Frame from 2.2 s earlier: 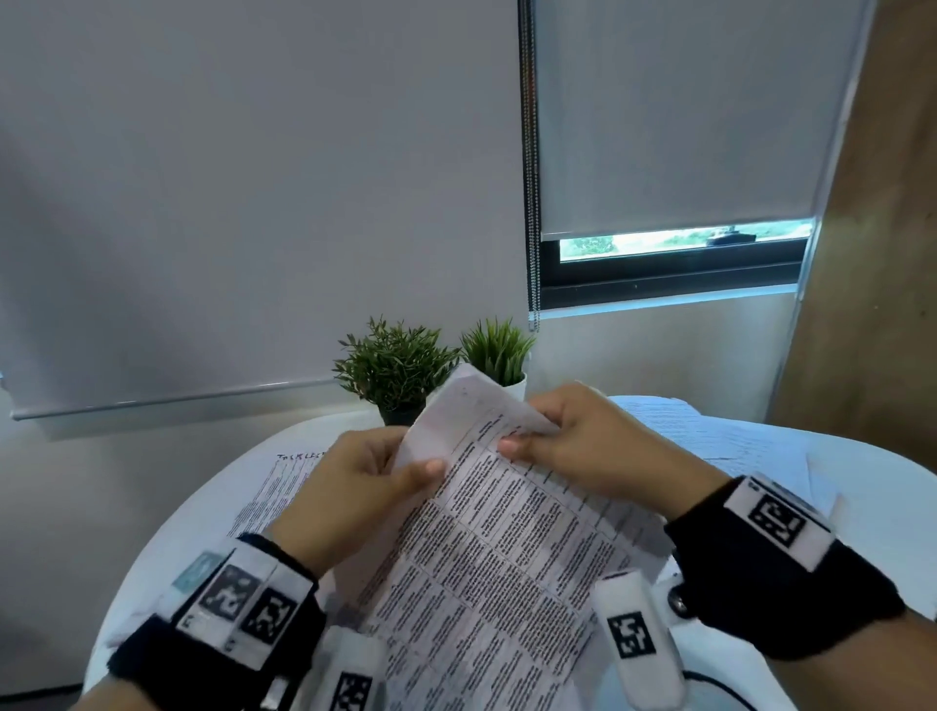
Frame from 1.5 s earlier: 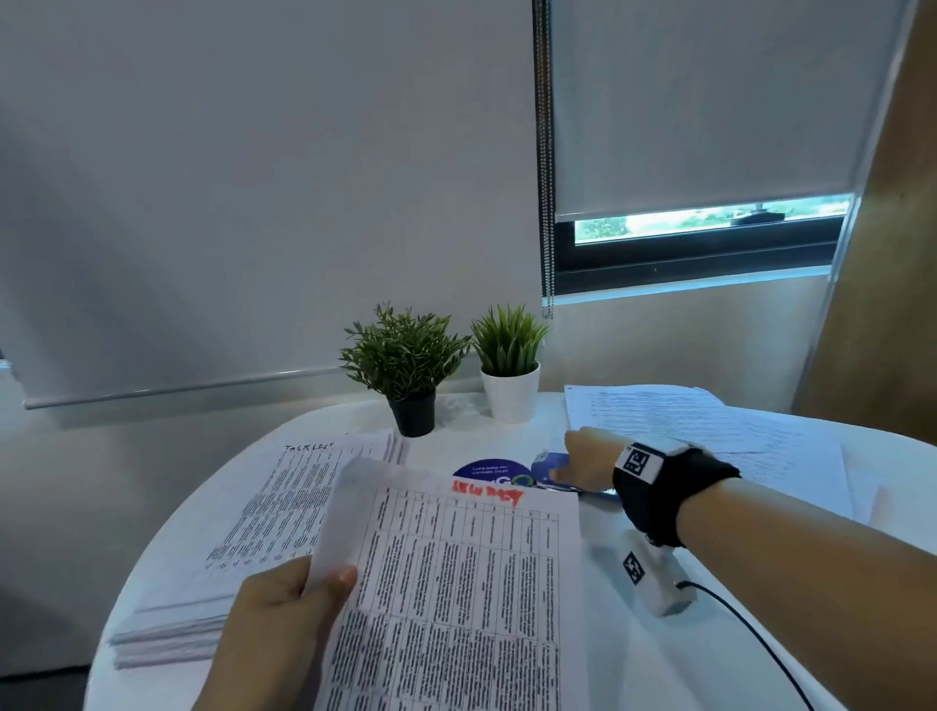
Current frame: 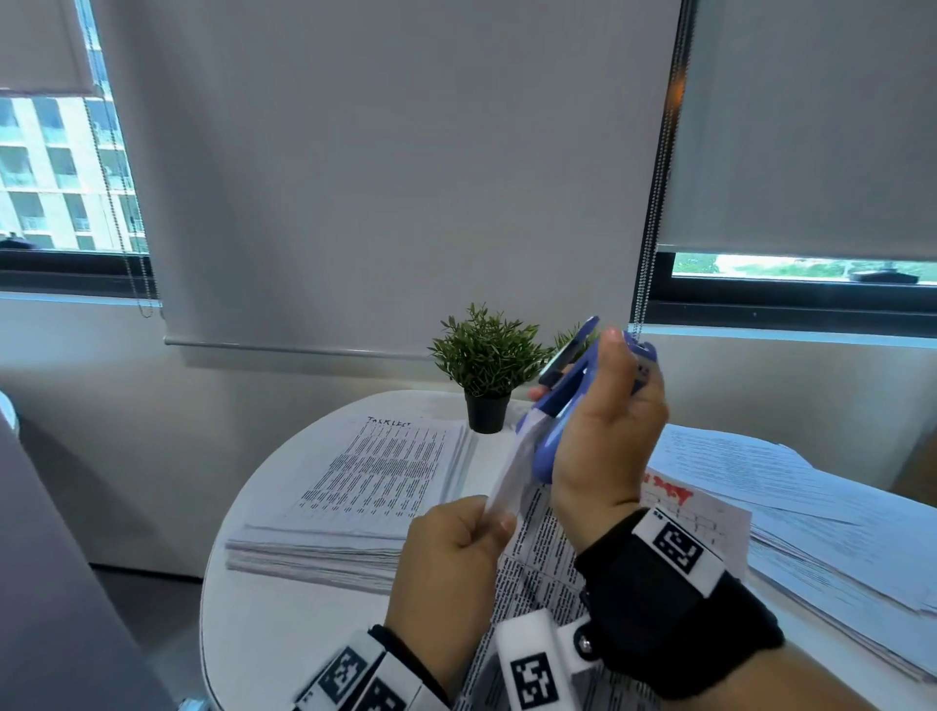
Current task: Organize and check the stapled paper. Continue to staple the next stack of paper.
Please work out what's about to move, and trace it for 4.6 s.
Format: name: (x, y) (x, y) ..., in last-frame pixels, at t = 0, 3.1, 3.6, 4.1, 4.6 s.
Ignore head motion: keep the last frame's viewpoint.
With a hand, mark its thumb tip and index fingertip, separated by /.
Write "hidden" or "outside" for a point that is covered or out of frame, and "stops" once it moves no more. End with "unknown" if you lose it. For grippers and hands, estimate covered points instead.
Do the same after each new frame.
printed paper packet with red heading: (564, 572) (377, 452) stops
blue stapler: (574, 396) hidden hidden hidden (786, 621)

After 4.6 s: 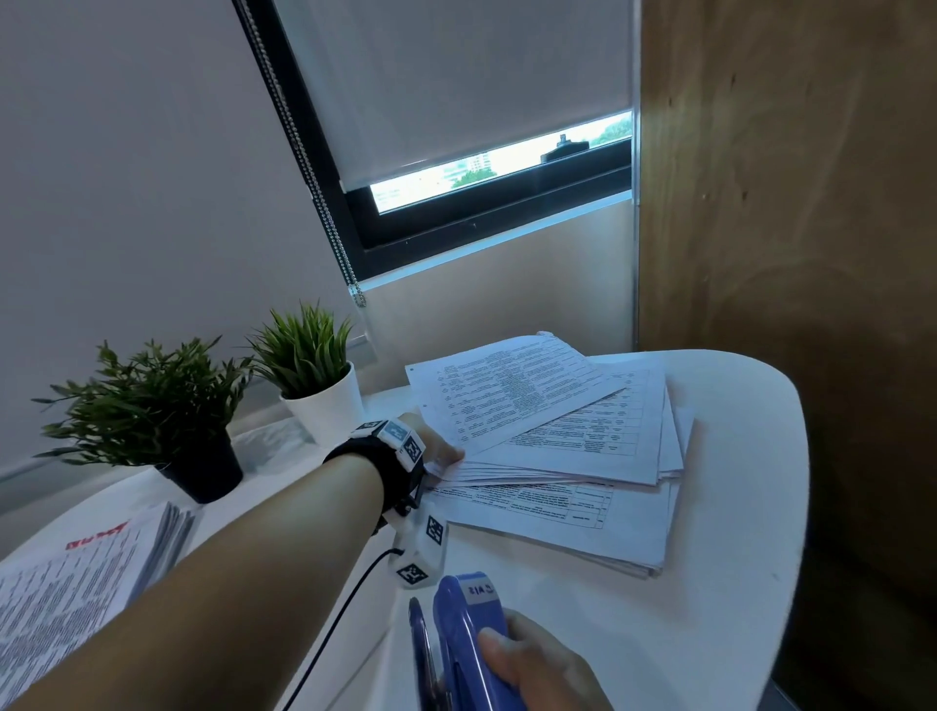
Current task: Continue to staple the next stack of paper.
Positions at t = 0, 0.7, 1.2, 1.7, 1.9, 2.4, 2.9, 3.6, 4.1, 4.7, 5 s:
blue stapler: (471, 649) (464, 688) outside outside outside outside outside outside outside outside outside
fanned stack of printed sheets: (542, 410) (469, 450) outside outside outside hidden hidden hidden hidden hidden hidden
left hand: (474, 460)/(441, 453) (352, 485)/(343, 459) outside outside outside outside outside outside outside outside outside
right hand: (465, 664)/(437, 637) (430, 677)/(412, 668) outside outside outside outside outside outside outside outside outside

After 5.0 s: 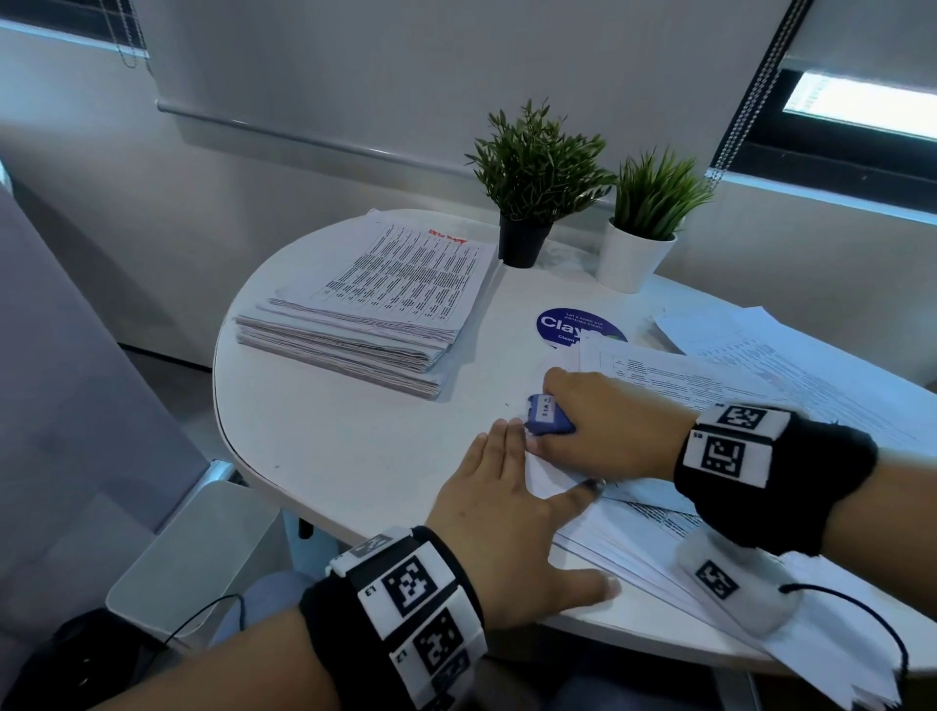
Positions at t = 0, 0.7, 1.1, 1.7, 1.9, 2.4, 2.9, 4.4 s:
blue stapler: (553, 415) (588, 431) (593, 427) (545, 376) (538, 374) (544, 391) hidden hidden
left hand: (620, 581)/(613, 465) (617, 579)/(612, 468) (615, 580)/(610, 469) (515, 423)/(521, 395) (497, 419)/(496, 405) (438, 406)/(436, 400) unknown
right hand: (525, 437)/(559, 414) (531, 435)/(554, 439) (530, 431)/(563, 437) (495, 398)/(539, 383) (485, 397)/(529, 382) (502, 394)/(534, 388) unknown

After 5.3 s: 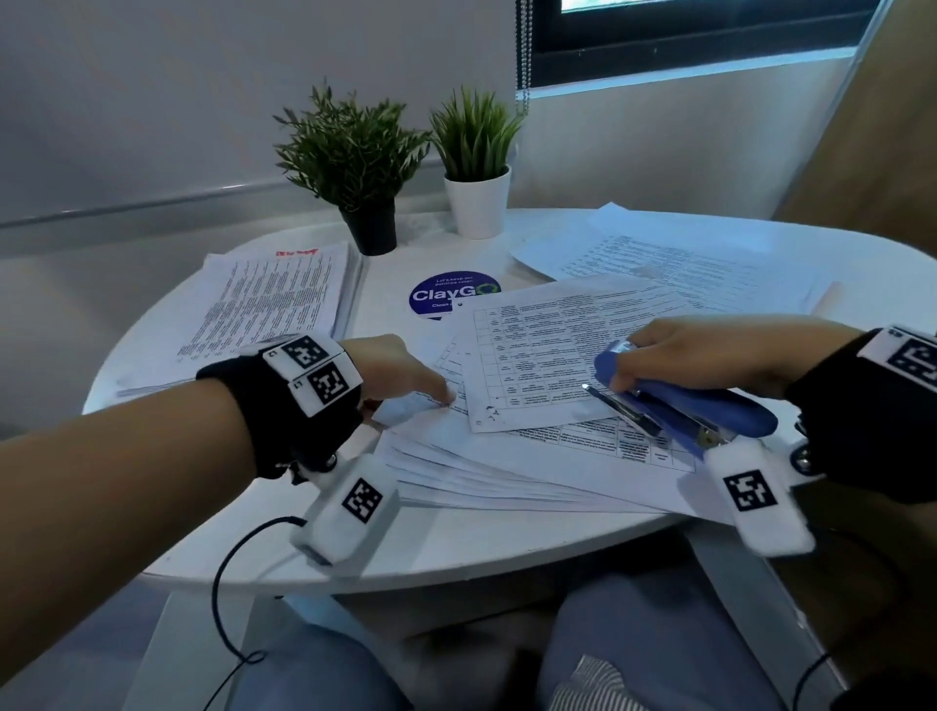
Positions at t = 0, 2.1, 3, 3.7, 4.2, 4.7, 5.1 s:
blue stapler: (681, 403) hidden hidden (476, 434) (426, 466) (503, 401) (493, 406)
fanned stack of printed sheets: (571, 396) hidden hidden (464, 410) (464, 410) (464, 410) (474, 406)

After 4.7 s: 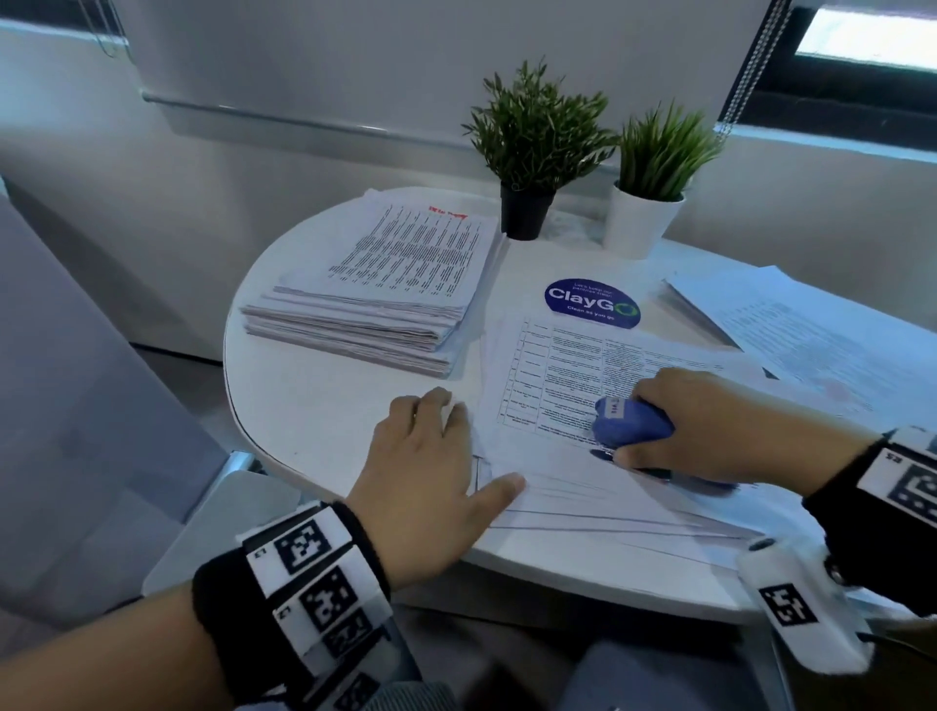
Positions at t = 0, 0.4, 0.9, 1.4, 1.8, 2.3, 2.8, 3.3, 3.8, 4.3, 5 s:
blue stapler: (644, 428) (634, 429) (637, 435) (659, 440) (644, 428) (641, 436) (638, 415) (594, 392) (535, 362) (523, 360) (518, 366)
fanned stack of printed sheets: (622, 425) (640, 425) (648, 430) (652, 435) (646, 472) stops
left hand: (522, 479)/(473, 410) (527, 413)/(504, 416) (539, 368)/(507, 375) (540, 414)/(521, 395) (540, 477)/(558, 462) (544, 377)/(545, 388) (525, 400)/(536, 417) (538, 464)/(539, 395) (545, 475)/(552, 403) stops
right hand: (617, 453)/(660, 438) (604, 454)/(652, 433) (606, 463)/(656, 437) (636, 475)/(685, 441) (626, 464)/(671, 431) (620, 474)/(662, 437) (613, 443)/(668, 424) (569, 415)/(609, 389) (523, 387)/(543, 362) (514, 390)/(523, 363) (502, 393)/(519, 350)

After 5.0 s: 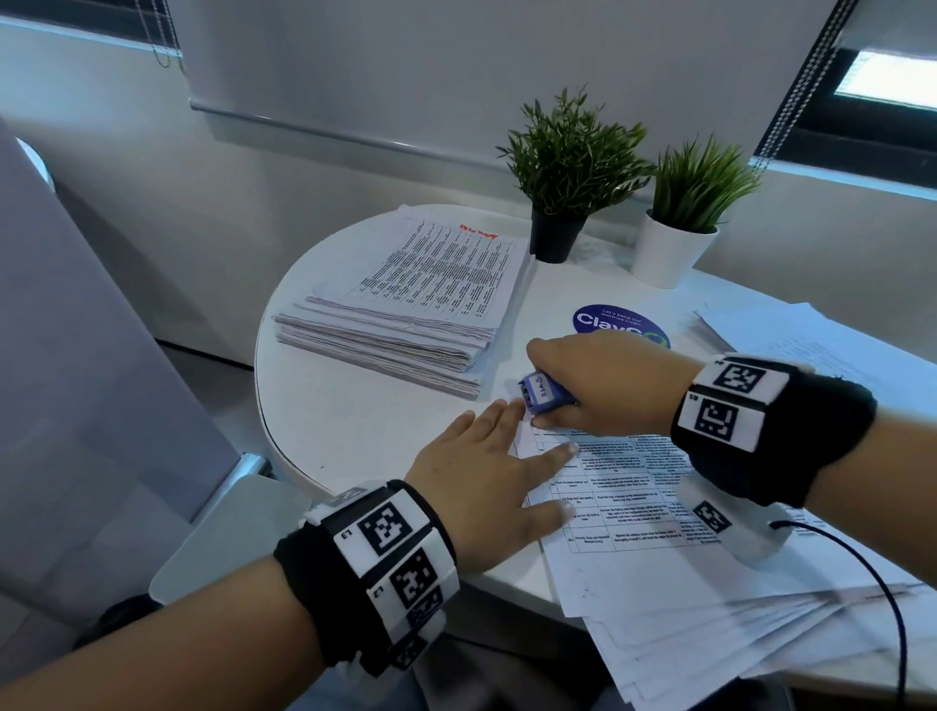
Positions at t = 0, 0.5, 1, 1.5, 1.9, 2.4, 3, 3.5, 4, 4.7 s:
blue stapler: (549, 393) (543, 417) (557, 396) (581, 404) (458, 369) (378, 370) (409, 408) (402, 402) (410, 399) (602, 312)
left hand: (574, 502)/(582, 433) (574, 502)/(579, 433) (573, 504)/(581, 437) (561, 484)/(566, 436) (437, 389)/(466, 387) (372, 413)/(393, 408) (165, 415)/(144, 425) (166, 468)/(171, 466) (191, 427)/(186, 441) (621, 551)/(618, 496)
right hand: (531, 420)/(550, 377) (546, 421)/(543, 392) (526, 417)/(560, 392) (523, 408)/(555, 401) (426, 400)/(457, 364) (371, 407)/(396, 356) (387, 419)/(419, 397) (378, 437)/(422, 396) (388, 427)/(420, 399) (593, 308)/(603, 304)

